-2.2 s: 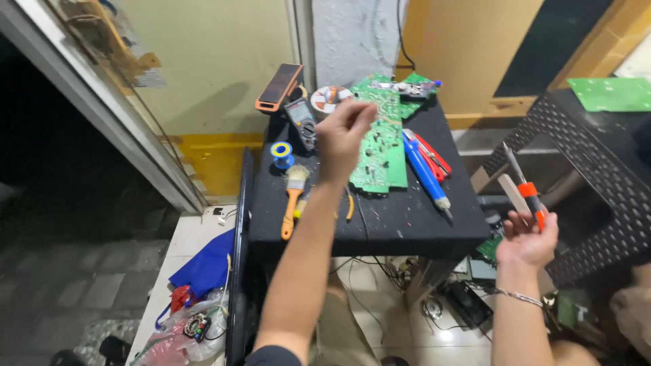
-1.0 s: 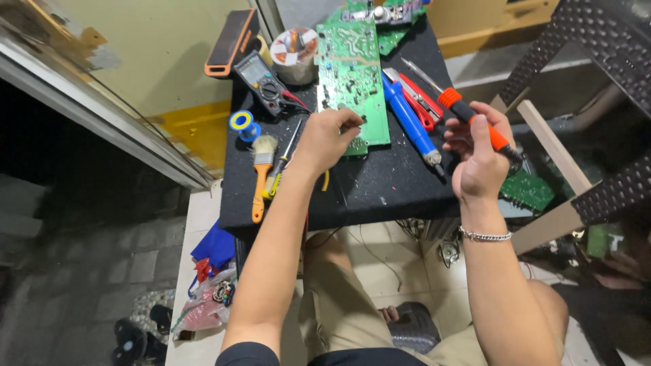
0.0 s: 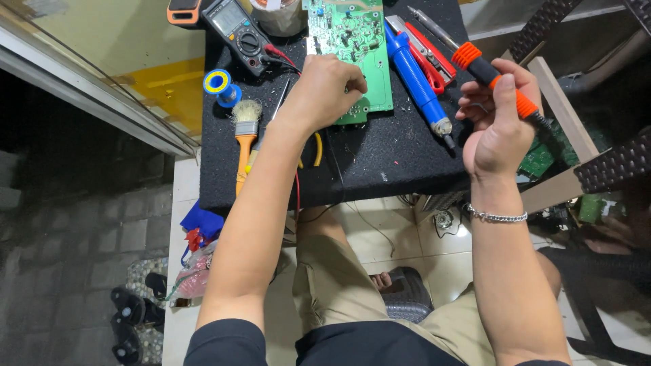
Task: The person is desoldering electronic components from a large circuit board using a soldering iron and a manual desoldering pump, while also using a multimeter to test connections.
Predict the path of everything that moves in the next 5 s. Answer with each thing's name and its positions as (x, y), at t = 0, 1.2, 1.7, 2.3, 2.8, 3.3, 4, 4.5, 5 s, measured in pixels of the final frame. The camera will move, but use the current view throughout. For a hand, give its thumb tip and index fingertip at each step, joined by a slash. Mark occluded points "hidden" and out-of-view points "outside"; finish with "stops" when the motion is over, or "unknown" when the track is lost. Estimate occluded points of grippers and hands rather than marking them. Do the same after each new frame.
orange and black soldering iron: (478, 66) (479, 65) (478, 66) (477, 64) (476, 64) (476, 63) (472, 64) (485, 60) (419, 95)
blue and yellow solder spool: (222, 87) (222, 87) (222, 87) (222, 87) (222, 87) (222, 87) (217, 82) (213, 78) (380, 132)
left hand: (355, 93)/(360, 92) (357, 93)/(358, 94) (352, 94)/(357, 94) (353, 93)/(357, 95) (349, 88)/(355, 91) (346, 83)/(348, 87) (229, 52)/(212, 38) (215, 80)/(197, 68) (385, 139)/(373, 103)
right hand: (511, 77)/(496, 65) (511, 77)/(498, 63) (510, 76)/(497, 63) (510, 74)/(496, 62) (508, 74)/(495, 61) (508, 73)/(495, 61) (506, 72)/(496, 60) (510, 74)/(507, 57) (398, 125)/(404, 93)

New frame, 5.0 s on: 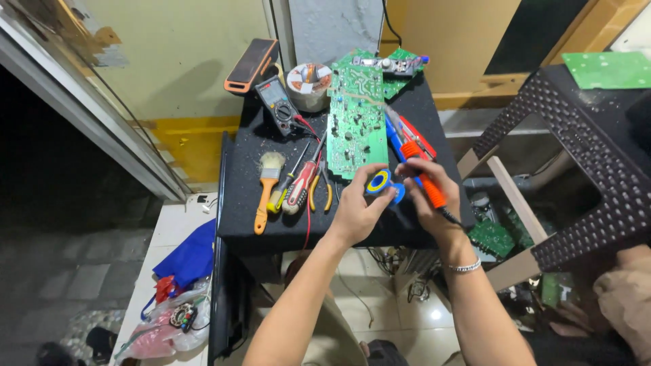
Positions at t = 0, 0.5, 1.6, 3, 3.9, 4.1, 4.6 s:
orange and black soldering iron: (418, 163) (415, 162) (430, 179) stops
blue and yellow solder spool: (384, 187) (388, 198) (345, 175) stops
left hand: (392, 190)/(384, 164) (394, 205)/(389, 179) (354, 179)/(341, 159) stops
right hand: (401, 182)/(408, 159) (406, 175)/(407, 161) (437, 176)/(434, 174) (440, 177)/(436, 176) (430, 180)/(429, 178) stops

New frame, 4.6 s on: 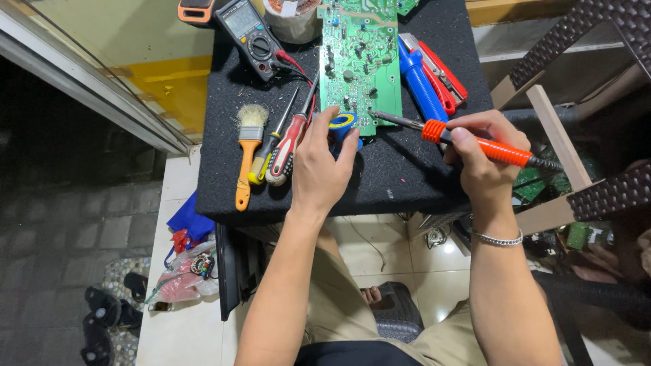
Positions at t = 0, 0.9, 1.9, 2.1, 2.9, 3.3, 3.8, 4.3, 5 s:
orange and black soldering iron: (454, 136) (459, 136) (452, 147) (451, 148) (442, 163) (439, 163) (448, 155) stops
left hand: (354, 134)/(335, 108) (359, 133)/(338, 109) (361, 131)/(344, 110) (362, 131)/(344, 108) (370, 129)/(348, 108) (361, 124)/(339, 106) stops
right hand: (456, 132)/(454, 128) (468, 131)/(463, 130) (456, 140)/(454, 139) (454, 143)/(453, 142) (434, 159)/(432, 152) (430, 160)/(429, 152) (450, 156)/(450, 147) (447, 155)/(446, 148) (453, 151)/(451, 146)

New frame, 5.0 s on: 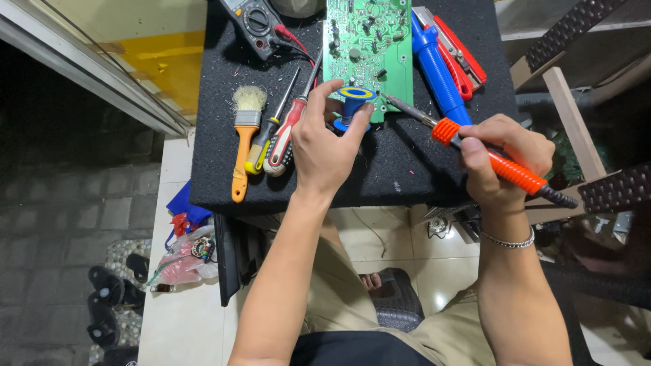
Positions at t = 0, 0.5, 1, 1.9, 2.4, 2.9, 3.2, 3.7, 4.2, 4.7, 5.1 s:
orange and black soldering iron: (464, 142) (460, 143) (461, 143) (462, 143) (460, 144) (469, 141) (497, 119) (529, 107) (546, 94) outside (526, 107)
blue and yellow solder spool: (353, 107) (354, 106) (354, 107) (351, 106) (352, 107) (350, 105) (337, 101) (191, 51) (228, 72) (224, 77) (211, 85)
left hand: (366, 110)/(340, 84) (367, 110)/(342, 84) (368, 111)/(343, 85) (364, 110)/(339, 85) (365, 112)/(338, 85) (363, 108)/(335, 84) (348, 104)/(321, 75) (193, 55)/(150, 33) (233, 87)/(209, 63) (231, 91)/(205, 67) (217, 97)/(193, 73)
right hand: (468, 140)/(466, 135) (462, 142)/(461, 135) (463, 141)/(461, 136) (465, 141)/(463, 135) (464, 140)/(462, 135) (475, 139)/(475, 133) (518, 120)/(511, 112) (542, 98)/(544, 88) (564, 81)/(558, 79) outside (534, 109)/(531, 104)

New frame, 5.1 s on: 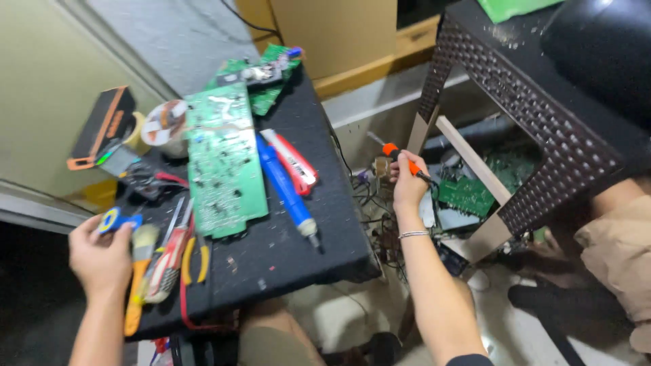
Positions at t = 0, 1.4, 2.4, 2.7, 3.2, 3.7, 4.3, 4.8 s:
orange and black soldering iron: (399, 157) (355, 170) hidden hidden hidden hidden hidden hidden
left hand: (125, 230)/(98, 219) (124, 222)/(92, 208) (105, 230)/(82, 213) (94, 221)/(92, 212) (92, 220)/(97, 214) (93, 218)/(108, 212) (85, 228)/(104, 216) (83, 231)/(84, 220)
right hand: (403, 157)/(403, 152) (357, 165)/(354, 173) (427, 322)/(446, 325) (357, 349)/(355, 328) (294, 219)/(311, 190) (294, 222)/(305, 193) (306, 225)/(312, 183) (308, 203)/(311, 179)

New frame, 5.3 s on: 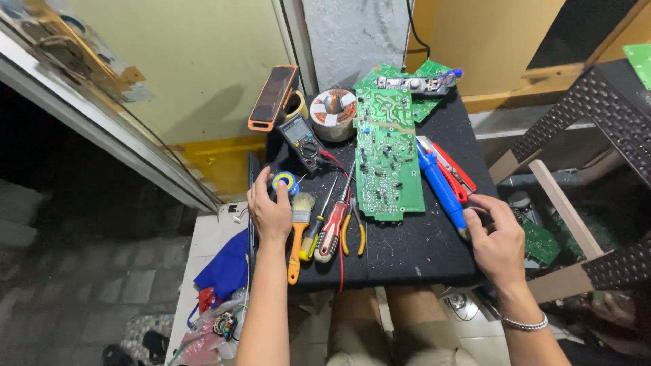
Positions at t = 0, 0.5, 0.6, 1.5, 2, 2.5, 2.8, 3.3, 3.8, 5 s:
large green and tan circuit board: (389, 153) (389, 153) (389, 153) (389, 153) (389, 153) (385, 142) (406, 153) (399, 167) (399, 165) (408, 162)
left hand: (281, 184)/(270, 170) (292, 202)/(283, 169) (292, 203)/(283, 171) (291, 196)/(274, 172) stops
right hand: (467, 211)/(470, 199) (469, 211)/(465, 205) (469, 211)/(465, 205) (472, 215)/(470, 205) (381, 224)/(391, 182) (377, 204)/(388, 168) (434, 188)/(438, 166) (427, 217)/(419, 202) (428, 216)/(420, 201) (430, 202)/(430, 191)

